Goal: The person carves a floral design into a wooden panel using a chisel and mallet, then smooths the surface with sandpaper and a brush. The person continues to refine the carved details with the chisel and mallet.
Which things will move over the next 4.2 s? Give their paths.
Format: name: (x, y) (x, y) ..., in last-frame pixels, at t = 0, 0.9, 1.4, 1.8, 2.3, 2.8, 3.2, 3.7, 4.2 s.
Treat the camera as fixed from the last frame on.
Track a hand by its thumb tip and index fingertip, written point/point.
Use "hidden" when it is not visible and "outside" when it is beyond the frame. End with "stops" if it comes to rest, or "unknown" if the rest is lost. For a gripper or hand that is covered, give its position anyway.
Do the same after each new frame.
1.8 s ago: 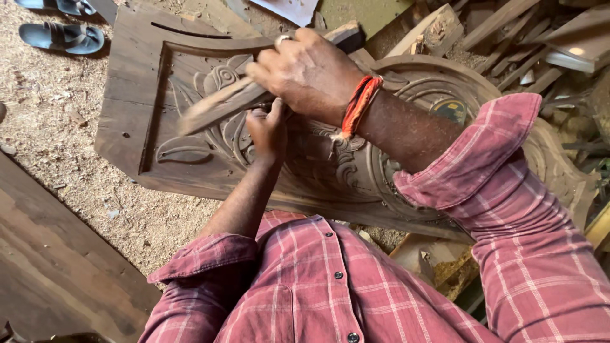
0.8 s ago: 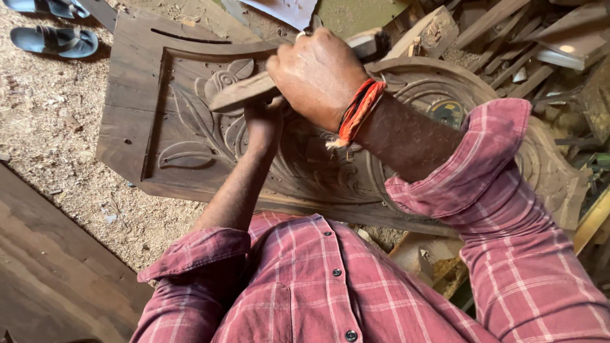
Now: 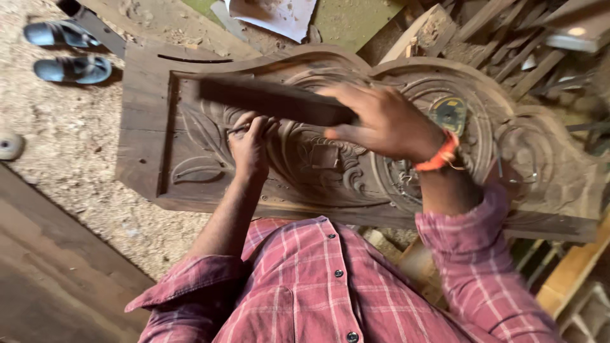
dark wooden mallet bar: (291, 105) (338, 193) (314, 197) (301, 195) (247, 183) (259, 176) stops
thin metal chisel: (244, 128) (249, 125) (255, 127) (256, 122) (258, 120) (258, 121) (257, 120) (262, 113) (259, 114)
left hand: (261, 117)/(264, 108) (263, 129)/(275, 123) (246, 130)/(271, 123) (259, 108)/(285, 109) (257, 116)/(281, 111) (263, 111)/(279, 109) (263, 112)/(279, 111) (265, 109)/(286, 113) (257, 107)/(283, 109)
right hand: (329, 134)/(325, 94) (328, 206)/(325, 207) (313, 206)/(304, 200) (290, 221)/(308, 221) (268, 195)/(286, 180) (286, 175)/(292, 173) (287, 181)/(292, 169) (287, 178)/(290, 174) (282, 175)/(286, 174)

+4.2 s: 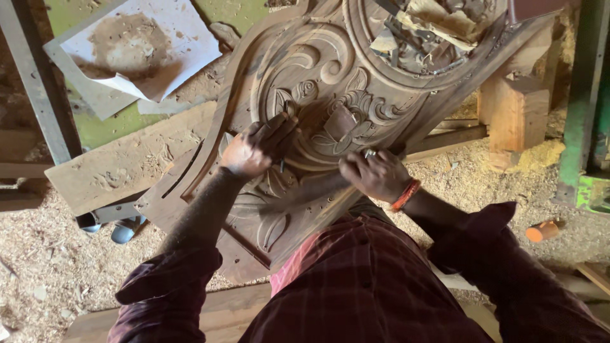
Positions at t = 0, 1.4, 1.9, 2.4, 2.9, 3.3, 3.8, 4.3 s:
dark wooden mallet bar: (332, 182) (317, 176) (321, 198) (414, 76) (408, 67) stops
thin metal chisel: (285, 148) hidden hidden hidden (289, 173) (280, 177) (264, 170) (261, 163)
small folded sandpaper piece: (339, 123) (339, 123) (339, 123) (339, 123) (339, 123) (361, 122) (312, 93) (311, 96)
left hand: (278, 144)/(296, 124) (269, 144)/(290, 127) (257, 130)/(276, 117) (290, 176)/(283, 150) (300, 194)/(284, 177) (282, 192)/(262, 187) (269, 185)/(246, 174) (267, 181)/(246, 169)
right hand: (349, 167)/(350, 163) (346, 166)/(346, 166) (351, 181)/(345, 178) (413, 104)/(432, 84) (401, 121)/(394, 90) (379, 136)/(377, 129) (313, 108)/(320, 99) (309, 98)/(313, 92)

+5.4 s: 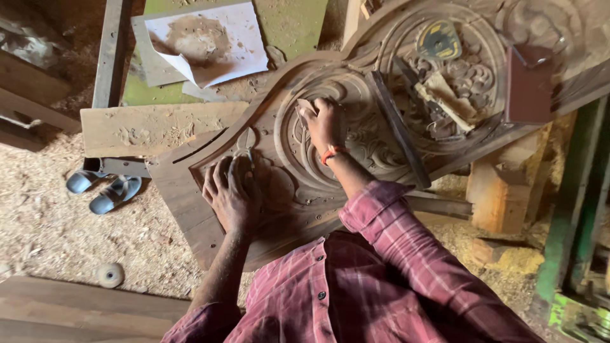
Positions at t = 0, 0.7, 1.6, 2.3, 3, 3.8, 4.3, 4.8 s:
dark wooden mallet bar: (399, 130) (399, 130) (399, 130) (399, 130) (403, 134) (389, 122) (392, 123) (396, 125)
thin metal chisel: (250, 157) (249, 159) (249, 158) (250, 162) (240, 191) (286, 239) (300, 215) (302, 235)
small folded sandpaper piece: (305, 107) (308, 100) (313, 171) (354, 199) (364, 104) stops
left hand: (251, 176)/(238, 159) (252, 176)/(239, 160) (250, 173)/(237, 157) (253, 175)/(238, 161) (243, 198)/(239, 200) (292, 236)/(287, 235) (301, 215)/(296, 214) (308, 232)/(301, 231)
right hand: (303, 116)/(314, 118) (314, 103)/(320, 106) (309, 166)/(320, 166) (348, 194)/(357, 192) (395, 100)/(413, 70) (391, 151)/(399, 110) (397, 151)/(405, 112) (401, 145)/(407, 110)

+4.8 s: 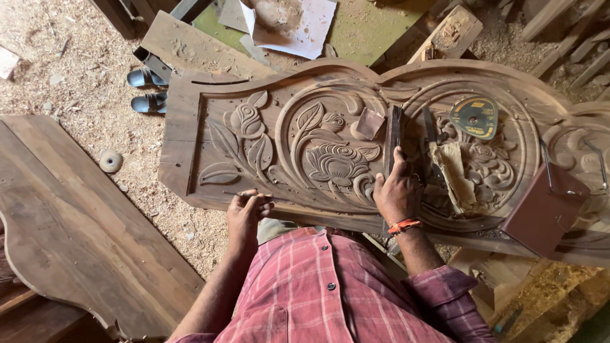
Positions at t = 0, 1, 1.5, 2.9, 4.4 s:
dark wooden mallet bar: (392, 164) (384, 163) (400, 194) (266, 98) (270, 102)
thin metal chisel: (252, 195) (264, 149) (276, 129) (283, 127) hidden
left hand: (258, 195)/(254, 192) (271, 151)/(271, 147) (280, 126)/(284, 120) (294, 118)/(291, 119) (298, 125)/(287, 124)
right hand: (380, 174)/(400, 145) (371, 175)/(395, 145) (372, 195)/(392, 182) (266, 93)/(246, 90) (258, 107)/(248, 103)

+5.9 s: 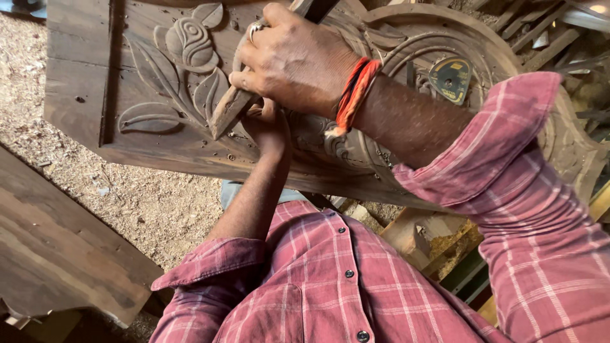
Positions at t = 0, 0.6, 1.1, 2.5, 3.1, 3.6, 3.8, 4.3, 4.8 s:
dark wooden mallet bar: (269, 65) (239, 68) (290, 59) (281, 49) (280, 54) (256, 58) (283, 55) (267, 72) (281, 70)
thin metal chisel: (255, 108) hidden hidden hidden hidden (250, 82) (259, 91) (260, 96) (264, 102)
left hand: (267, 86)/(277, 95) (263, 69)/(271, 74) (275, 72)/(273, 74) (282, 73)/(278, 74) (287, 78)/(281, 75) (275, 79)/(277, 86) (275, 81)/(272, 90) (280, 84)/(280, 82) (278, 85)/(278, 82)
right hand: (254, 79)/(249, 73) (273, 73)/(240, 36) (320, 76)/(298, 29) (290, 41)/(264, 20) (281, 51)/(258, 33) (264, 56)/(239, 46) (267, 65)/(255, 52) (264, 80)/(241, 75) (269, 79)/(265, 75)

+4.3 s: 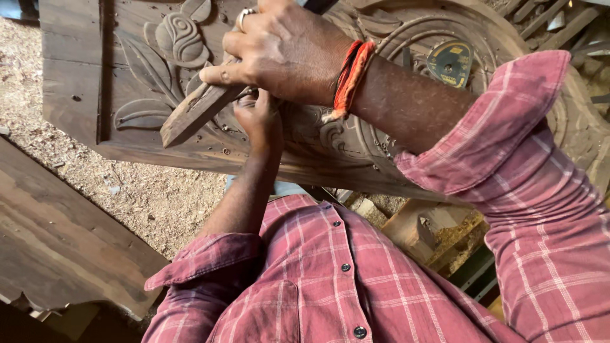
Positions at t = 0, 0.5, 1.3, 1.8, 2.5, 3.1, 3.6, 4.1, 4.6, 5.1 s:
dark wooden mallet bar: (243, 69) (259, 65) (248, 54) (257, 44) (275, 34) (273, 44) (252, 47) (266, 49) (396, 105) (394, 115)
thin metal chisel: (248, 94) (252, 100) (242, 79) hidden hidden hidden (251, 69) (252, 86) (217, 99) (252, 81)
left hand: (267, 81)/(267, 78) (265, 82)/(265, 79) (263, 69)/(263, 70) (268, 61)/(263, 53) (271, 60)/(272, 56) (275, 67)/(268, 64) (277, 70)/(268, 80) (269, 69)/(269, 69) (223, 91)/(217, 88) (259, 81)/(253, 76)
right hand: (241, 77)/(217, 74) (248, 76)/(243, 72) (277, 52)/(243, 19) (286, 56)/(259, 9) (269, 26)/(247, 6) (264, 37)/(245, 25) (263, 46)/(236, 32) (260, 46)/(232, 28) (379, 131)/(384, 124) (382, 150)/(390, 133)

